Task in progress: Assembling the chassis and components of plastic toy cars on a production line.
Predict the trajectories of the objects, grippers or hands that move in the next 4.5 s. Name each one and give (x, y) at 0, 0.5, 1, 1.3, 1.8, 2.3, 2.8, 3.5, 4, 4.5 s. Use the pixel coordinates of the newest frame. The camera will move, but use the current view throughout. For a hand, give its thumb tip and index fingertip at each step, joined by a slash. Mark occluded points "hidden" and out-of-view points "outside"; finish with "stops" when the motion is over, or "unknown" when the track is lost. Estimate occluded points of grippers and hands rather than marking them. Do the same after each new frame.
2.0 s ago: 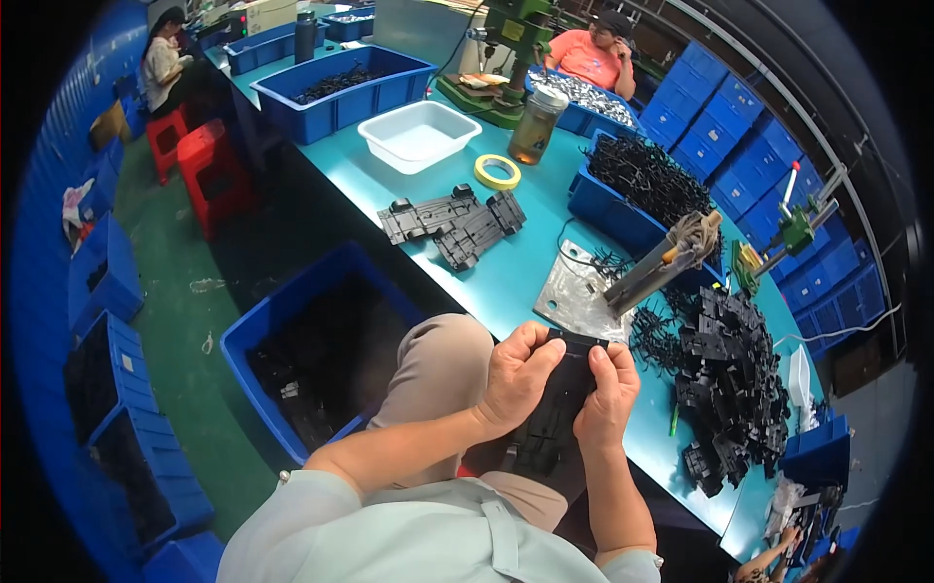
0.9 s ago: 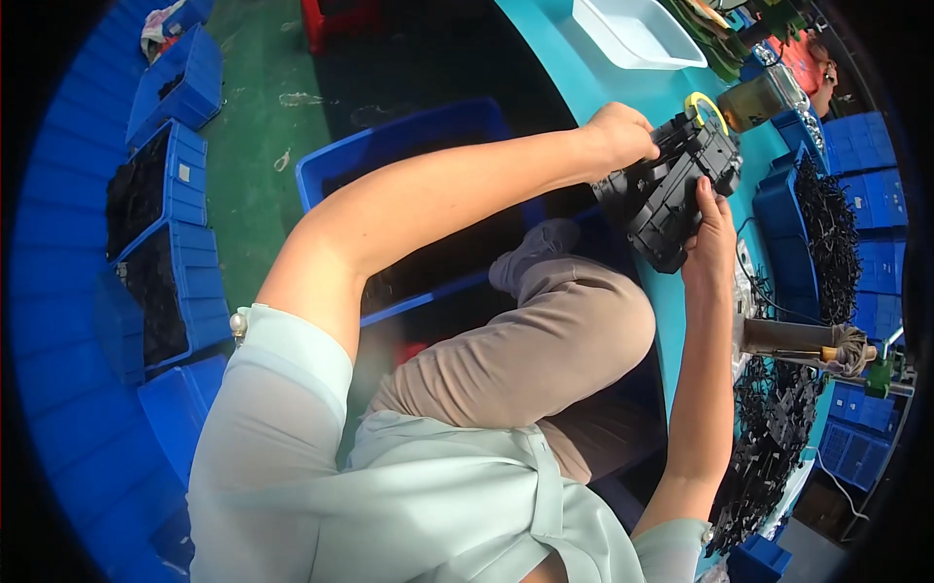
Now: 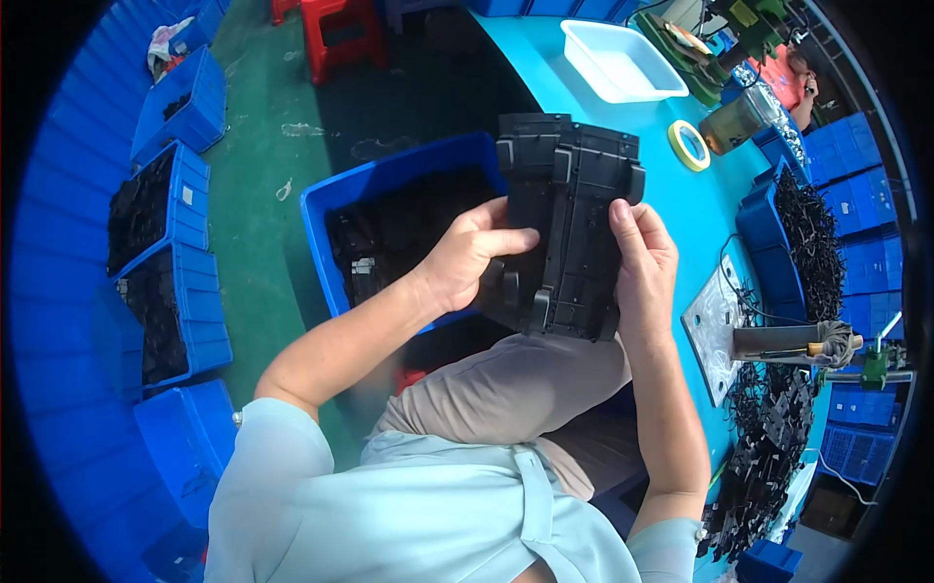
black plastic toy car chassis: (587, 233) (465, 229) (363, 283) (374, 287) hidden hidden hidden hidden hidden hidden
stack of black toy car chassis: (531, 211) (441, 207) (360, 282) (369, 288) (371, 281) (371, 281) (371, 281) hidden hidden hidden
left hand: (536, 234)/(549, 208) (466, 224)/(466, 213) (396, 294)/(370, 282) (406, 311)/(395, 305) (426, 286)/(434, 270) (420, 289)/(418, 276) (423, 298)/(420, 274) (565, 254)/(574, 251) (710, 53)/(709, 43) (636, 395)/(646, 387)
right hand: (617, 205)/(614, 231) (560, 246)/(567, 227) (586, 306)/(585, 299) (581, 298)/(581, 291) (598, 349)/(601, 341) (593, 333)/(599, 326) (585, 350)/(589, 340) (711, 472)/(713, 473) (761, 443)/(768, 438) (749, 432)/(761, 423)

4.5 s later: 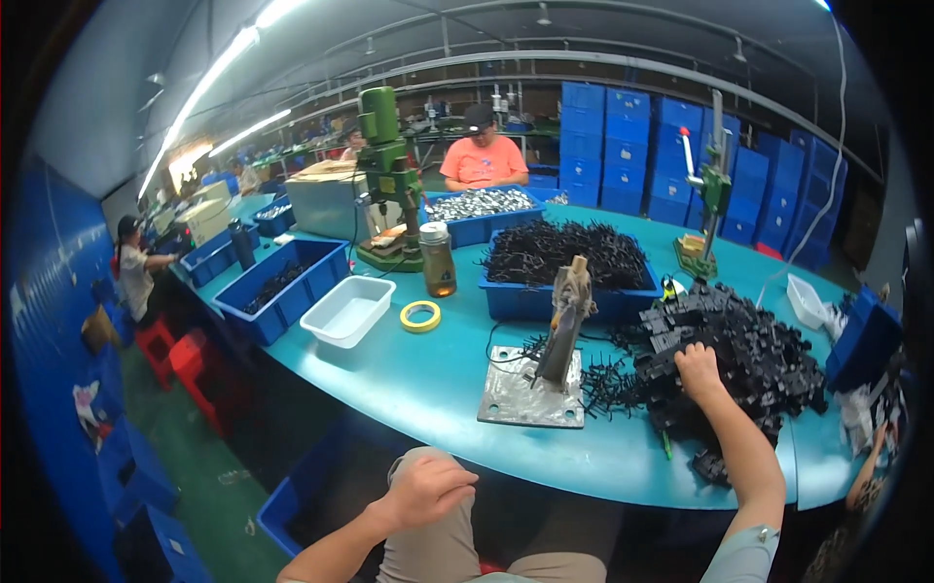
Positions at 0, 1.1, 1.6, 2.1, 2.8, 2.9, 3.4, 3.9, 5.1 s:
black plastic toy car chassis: (680, 343) (696, 338) (591, 450) (527, 485) (524, 486) (525, 485) (525, 484) stops
small black plastic frame piece: hidden hidden hidden (603, 403) (597, 403) (602, 417) (590, 444) (589, 444) hidden
left hand: (468, 488)/(470, 478) (481, 490)/(480, 481) (525, 481)/(539, 472) (503, 510)/(510, 503) (499, 511)/(505, 503) (501, 510)/(507, 501) (503, 507)/(508, 504) (509, 502)/(515, 499) (515, 507)/(516, 509)
right hand: (683, 380)/(681, 364) (702, 356)/(710, 373) (609, 456)/(610, 464) (614, 416)/(617, 413) (600, 404)/(599, 403) (611, 416)/(609, 415) (611, 471)/(609, 481) (602, 445)/(594, 438) (531, 524)/(523, 515)

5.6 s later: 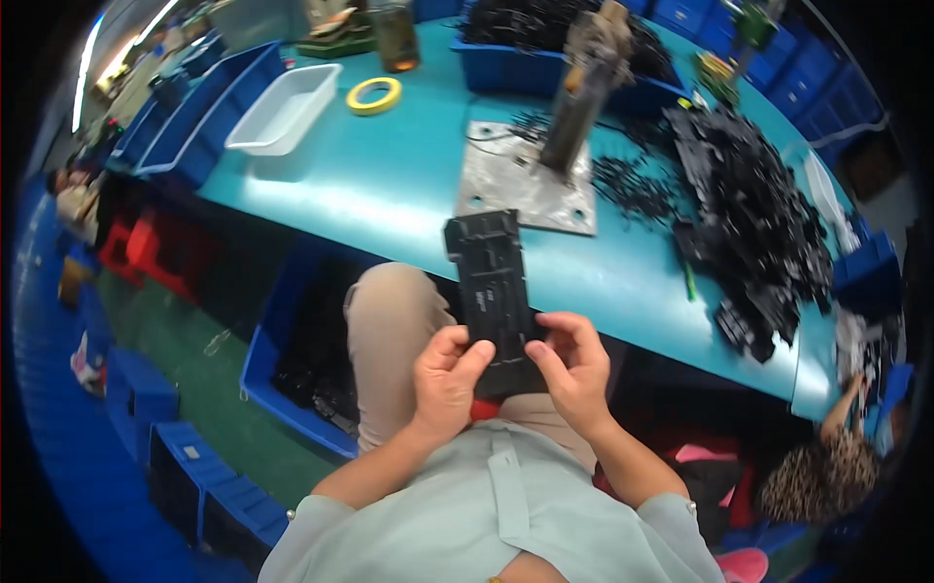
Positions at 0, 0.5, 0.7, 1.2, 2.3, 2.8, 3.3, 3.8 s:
black plastic toy car chassis: (495, 300) (502, 305) (521, 304) (524, 328) (494, 324) (490, 310) stops
left hand: (485, 344)/(485, 335) (485, 356)/(488, 344) (495, 346)/(499, 340) (531, 372)/(524, 372) (499, 361)/(496, 345) (489, 351)/(489, 339) (488, 349)/(485, 332) (491, 356)/(495, 341)
right hand: (534, 346)/(544, 324) (515, 360)/(519, 355) (531, 360)/(531, 361) (536, 370)/(536, 366) (514, 360)/(505, 365) (513, 353)/(505, 365) (516, 354)/(502, 358) (508, 347)/(498, 362)

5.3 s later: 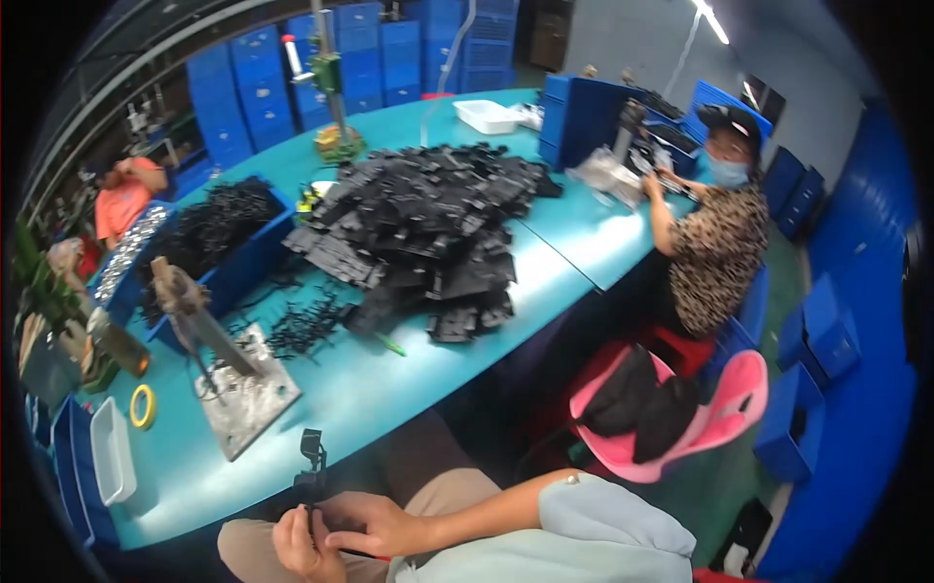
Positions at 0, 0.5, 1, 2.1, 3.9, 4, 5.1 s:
black plastic toy car chassis: (312, 488) (355, 469) (349, 463) (311, 440) (263, 400) stops
left hand: (311, 520)/(304, 510) (341, 508)/(326, 490) (312, 502)/(312, 486) (269, 471)/(291, 463) (223, 420)/(239, 413) stops
right hand: (333, 536)/(324, 511) (337, 516)/(330, 501) (346, 490)/(345, 507) (315, 460)/(305, 457) (263, 419)/(254, 404) stops

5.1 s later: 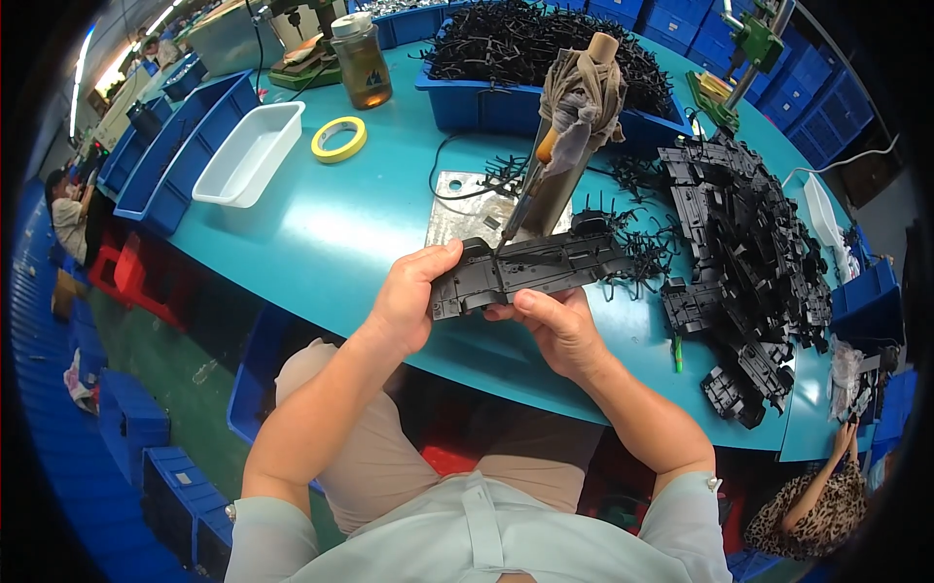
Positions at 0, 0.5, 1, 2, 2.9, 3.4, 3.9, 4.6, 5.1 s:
black plastic toy car chassis: (525, 270) (523, 270) (524, 271) (528, 273) (521, 264) (515, 261) stops
left hand: (451, 242)/(476, 250) (451, 241)/(475, 247) (451, 244)/(475, 251) (454, 246)/(478, 254) (456, 235)/(474, 247) (449, 230)/(469, 239) (457, 219)/(474, 233) stops

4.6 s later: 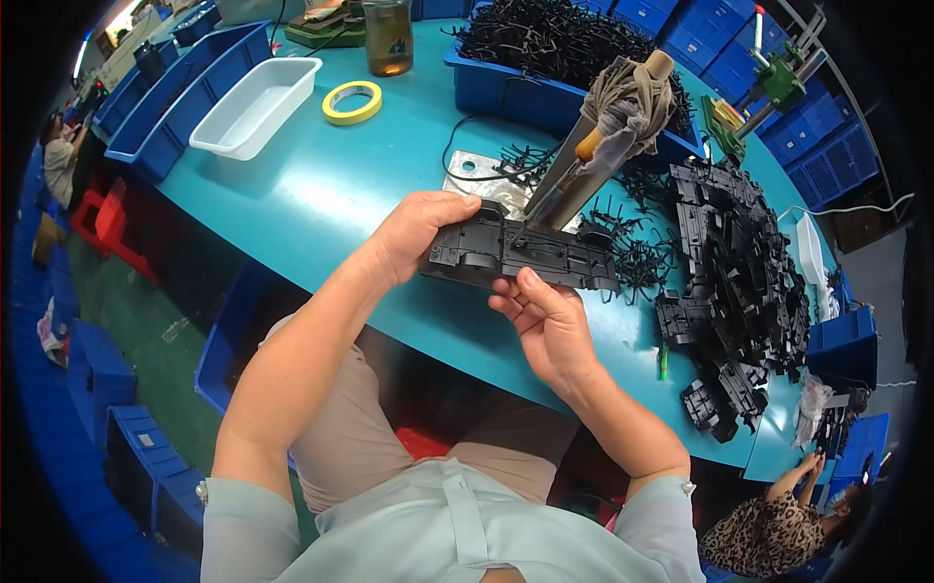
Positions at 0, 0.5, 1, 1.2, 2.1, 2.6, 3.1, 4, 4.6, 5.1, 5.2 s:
black plastic toy car chassis: (520, 251) (519, 250) (517, 251) (518, 253) (519, 253) (520, 252) (519, 253) (508, 254) (518, 252) (511, 290) (527, 313)
left hand: (475, 198)/(485, 214) (474, 197)/(485, 212) (477, 196)/(486, 213) (478, 194)/(486, 214) (480, 195)/(487, 214) (478, 194)/(484, 213) (478, 194)/(485, 213) (474, 202)/(485, 211) (476, 208)/(484, 224) (439, 257)/(460, 266) (446, 268)/(472, 268)
right hand: (529, 268)/(517, 269) (529, 267)/(515, 271) (527, 271)/(515, 275) (524, 275)/(515, 266) (525, 275)/(516, 265) (524, 274)/(516, 264) (526, 273)/(513, 270) (516, 279)/(509, 268) (532, 268)/(526, 276) (512, 320)/(493, 316) (528, 352)/(513, 337)

